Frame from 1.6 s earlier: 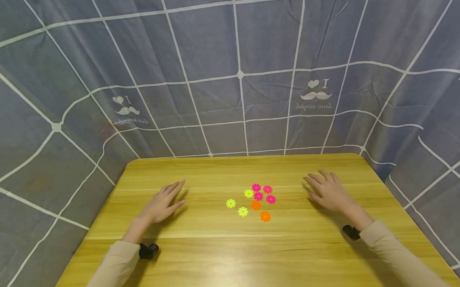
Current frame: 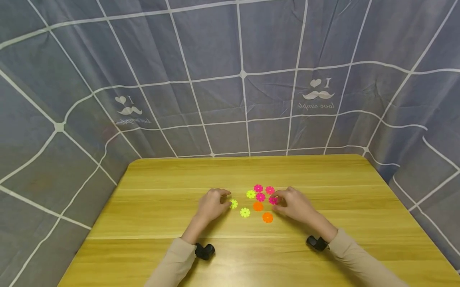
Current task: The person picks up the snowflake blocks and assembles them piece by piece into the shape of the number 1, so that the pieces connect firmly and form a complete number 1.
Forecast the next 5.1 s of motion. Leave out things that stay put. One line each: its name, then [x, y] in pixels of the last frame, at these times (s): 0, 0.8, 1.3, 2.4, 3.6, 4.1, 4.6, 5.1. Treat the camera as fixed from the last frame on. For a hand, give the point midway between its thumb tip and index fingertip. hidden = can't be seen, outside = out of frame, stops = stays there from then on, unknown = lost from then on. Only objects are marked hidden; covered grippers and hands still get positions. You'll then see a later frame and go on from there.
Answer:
yellow snowflake block: [234, 204] [234, 204] [234, 203] [236, 201] [245, 193] stops
orange snowflake block: [268, 218] [267, 217] [268, 216] [269, 213] [263, 187] [257, 186] [255, 188] [253, 191]
left hand: [229, 199] [233, 202] [233, 204] [235, 203] [243, 191] stops
right hand: [270, 204] [266, 215] [265, 218] [267, 212] [259, 186] [254, 184] [253, 186] [253, 191]

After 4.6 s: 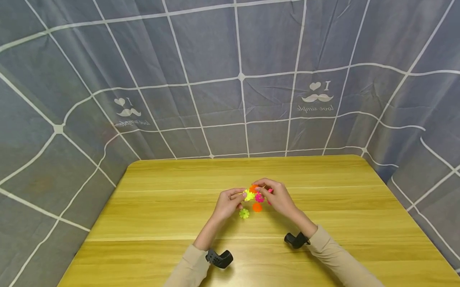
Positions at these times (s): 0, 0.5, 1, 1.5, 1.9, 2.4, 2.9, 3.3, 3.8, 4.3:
yellow snowflake block: [247, 195] [247, 196] [247, 197] [249, 196] [248, 196] [244, 196] [240, 197] [234, 196] stops
orange snowflake block: [254, 189] [252, 192] [253, 193] [253, 194] [253, 195] [251, 193] [246, 193] [239, 193] stops
right hand: [251, 188] [251, 192] [252, 193] [252, 197] [252, 196] [251, 192] [254, 191] [265, 193] [272, 198] [271, 202]

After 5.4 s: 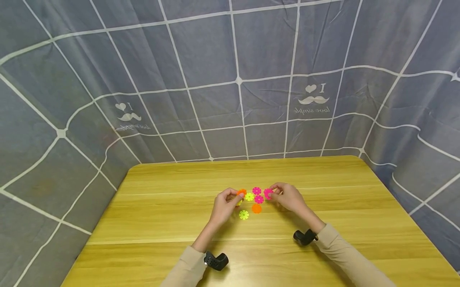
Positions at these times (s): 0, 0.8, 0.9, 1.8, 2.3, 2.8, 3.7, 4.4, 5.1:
pink snowflake block: [268, 194] [260, 187] [259, 187] [254, 187] [253, 188] [254, 190] [251, 190] [250, 194] [241, 190]
right hand: [267, 193] [258, 185] [257, 185] [253, 185] [252, 187] [252, 190] [251, 186] [250, 187] [249, 196]

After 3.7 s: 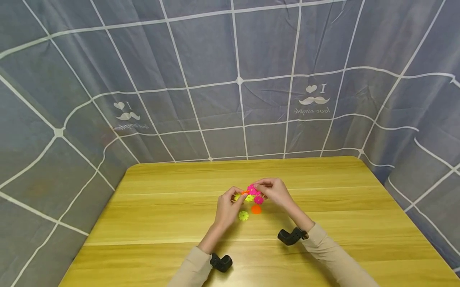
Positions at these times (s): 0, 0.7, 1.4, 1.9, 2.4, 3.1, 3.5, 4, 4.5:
yellow snowflake block: [237, 197] [237, 202] [230, 199] [223, 198] [218, 199] [220, 201] [223, 201] [225, 203] hidden
orange snowflake block: [244, 194] [243, 196] [235, 194] [228, 195] [222, 195] [224, 198] [227, 197] stops
pink snowflake block: [252, 190] [251, 194] [242, 190] [236, 191] [230, 192] [232, 194] [234, 193] stops
yellow snowflake block: [244, 216] [244, 216] [244, 216] [244, 216] [243, 215] [243, 214] [245, 213] [249, 202] [253, 189]
left hand: [245, 194] [247, 196] [240, 194] [234, 193] [228, 195] [230, 197] [233, 195] stops
right hand: [251, 186] [251, 187] [250, 196] [243, 207] [239, 215] [240, 217] [242, 213] [246, 201] [250, 189]

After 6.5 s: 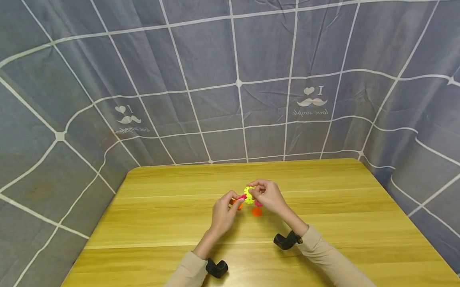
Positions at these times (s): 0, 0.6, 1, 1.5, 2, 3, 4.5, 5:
orange snowflake block: [236, 204] [238, 203] [238, 201] [236, 195] [236, 197] [232, 197] stops
pink snowflake block: [242, 197] [243, 196] [244, 195] [244, 192] [243, 192] [237, 193] stops
yellow snowflake block: [249, 192] [250, 191] [250, 190] [251, 188] [250, 189] [244, 189] stops
left hand: [241, 200] [242, 199] [243, 197] [244, 193] [244, 192] [242, 193] stops
right hand: [245, 190] [248, 190] [249, 189] [249, 185] [250, 187] [257, 194] [254, 213] [253, 205]

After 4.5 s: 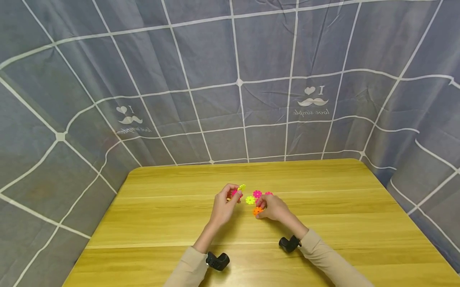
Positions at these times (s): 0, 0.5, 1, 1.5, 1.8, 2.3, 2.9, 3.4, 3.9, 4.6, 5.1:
pink snowflake block: [234, 193] [236, 194] [236, 196] [238, 196] [238, 197] [238, 197] [239, 198] stops
yellow snowflake block: [241, 187] [243, 189] [244, 191] [246, 192] [247, 192] [247, 192] [249, 193] [249, 193] [248, 193] stops
orange snowflake block: [258, 210] [257, 204] [257, 193] [256, 187] [255, 186] [254, 187] [254, 187] [255, 188] [254, 189] stops
left hand: [239, 191] [240, 192] [241, 194] [243, 194] [244, 196] stops
right hand: [255, 214] [254, 205] [254, 194] [253, 186] [253, 184] [253, 185] stops

